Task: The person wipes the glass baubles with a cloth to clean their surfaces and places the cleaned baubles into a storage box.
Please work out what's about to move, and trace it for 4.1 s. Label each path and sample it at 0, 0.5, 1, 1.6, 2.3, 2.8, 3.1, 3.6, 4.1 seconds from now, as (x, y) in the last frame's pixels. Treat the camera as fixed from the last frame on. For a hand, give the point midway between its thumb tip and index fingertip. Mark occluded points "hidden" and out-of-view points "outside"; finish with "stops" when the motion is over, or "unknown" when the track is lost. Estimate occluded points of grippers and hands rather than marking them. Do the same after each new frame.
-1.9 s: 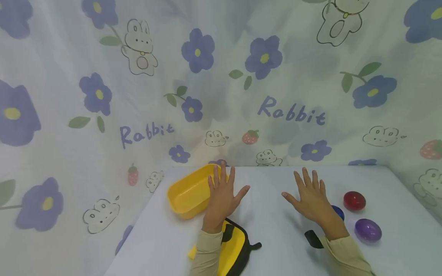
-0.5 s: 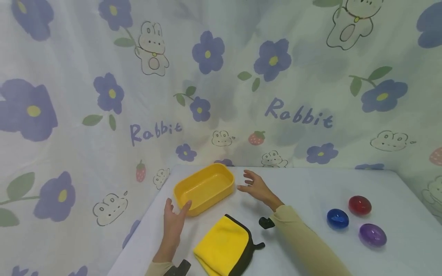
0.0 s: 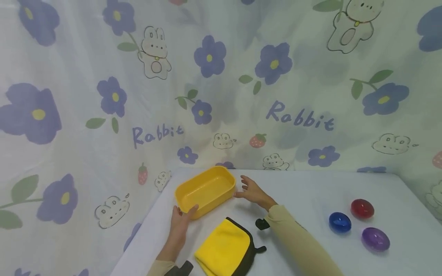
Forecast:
yellow plastic storage box: (206, 192) (207, 193) (211, 196) (222, 193) (238, 193) (248, 192) (253, 192) (263, 194) (269, 197)
left hand: (177, 207) (184, 207) (188, 208) (199, 207) (213, 206) (222, 205) (226, 204) (234, 204) (240, 207)
right hand: (230, 186) (224, 189) (225, 194) (235, 194) (251, 195) (262, 197) (267, 197) (276, 201) (289, 202)

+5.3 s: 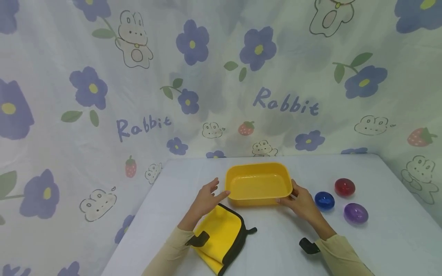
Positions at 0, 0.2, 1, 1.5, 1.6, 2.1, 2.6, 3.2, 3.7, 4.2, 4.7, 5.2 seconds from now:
yellow cloth with dark trim: (222, 236) (222, 236) (221, 236) (221, 237) (222, 237) (222, 237) (224, 236) (234, 231) (233, 229) (236, 232) stops
left hand: (215, 186) (203, 190) (198, 221) (202, 227) (203, 228) (204, 229) (207, 227) (217, 220) (218, 219) (221, 221) stops
right hand: (275, 189) (275, 188) (275, 188) (275, 188) (275, 188) (275, 188) (275, 189) (275, 188) (294, 179) (342, 196) (352, 211) (352, 214)

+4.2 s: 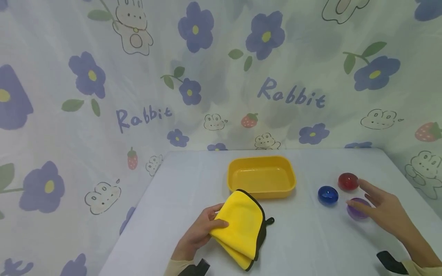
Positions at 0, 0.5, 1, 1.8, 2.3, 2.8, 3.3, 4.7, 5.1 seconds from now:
yellow cloth with dark trim: (240, 226) (241, 227) (241, 226) (241, 225) (245, 209) (251, 189) (251, 185) (252, 189) (253, 191)
purple glass bauble: (359, 208) (359, 208) (360, 208) (354, 210) (334, 193) (293, 178) (272, 178) (262, 185) (263, 181)
left hand: (224, 215) (224, 216) (225, 216) (225, 213) (227, 198) (233, 178) (240, 175) (244, 183) (244, 185)
right hand: (347, 191) (356, 205) (356, 209) (351, 210) (332, 194) (287, 177) (264, 178) (255, 185) (257, 181)

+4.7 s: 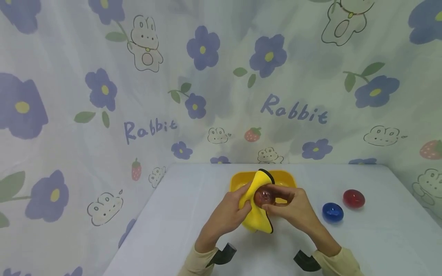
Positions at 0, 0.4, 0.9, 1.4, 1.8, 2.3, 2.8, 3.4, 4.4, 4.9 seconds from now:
yellow cloth with dark trim: (254, 201) (255, 202) (255, 204) (254, 199) (253, 197) (251, 203) (256, 208) (255, 207) (250, 203) (254, 210)

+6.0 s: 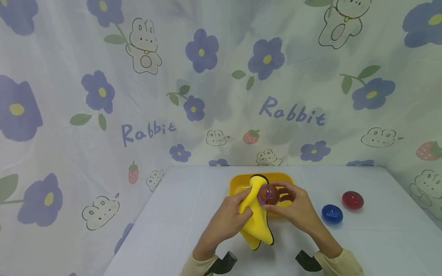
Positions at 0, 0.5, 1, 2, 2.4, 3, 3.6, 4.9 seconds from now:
yellow cloth with dark trim: (256, 212) (253, 204) (251, 201) (255, 211) (257, 212) (256, 208) (254, 202) (255, 212)
purple glass bauble: (269, 195) (269, 197) (264, 204) (265, 197) (269, 195) (271, 194) (267, 202) (265, 199)
right hand: (260, 196) (260, 199) (254, 206) (258, 199) (261, 196) (262, 194) (257, 204) (257, 200)

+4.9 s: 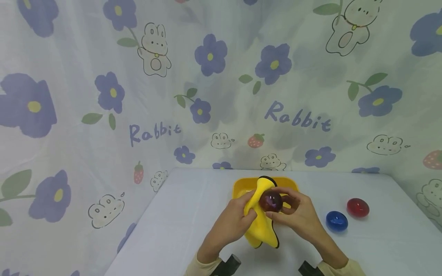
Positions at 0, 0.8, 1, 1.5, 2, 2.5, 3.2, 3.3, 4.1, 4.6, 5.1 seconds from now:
yellow cloth with dark trim: (260, 215) (260, 215) (260, 214) (260, 206) (256, 207) (259, 215) (264, 215) (264, 215) (260, 205) (255, 207) (259, 213)
purple glass bauble: (271, 202) (275, 199) (275, 200) (274, 205) (269, 210) (272, 202) (278, 196) (278, 197) (273, 207) (267, 210) (270, 202)
right hand: (262, 202) (267, 199) (267, 200) (264, 208) (260, 212) (263, 204) (269, 197) (269, 197) (263, 207) (259, 211) (261, 202)

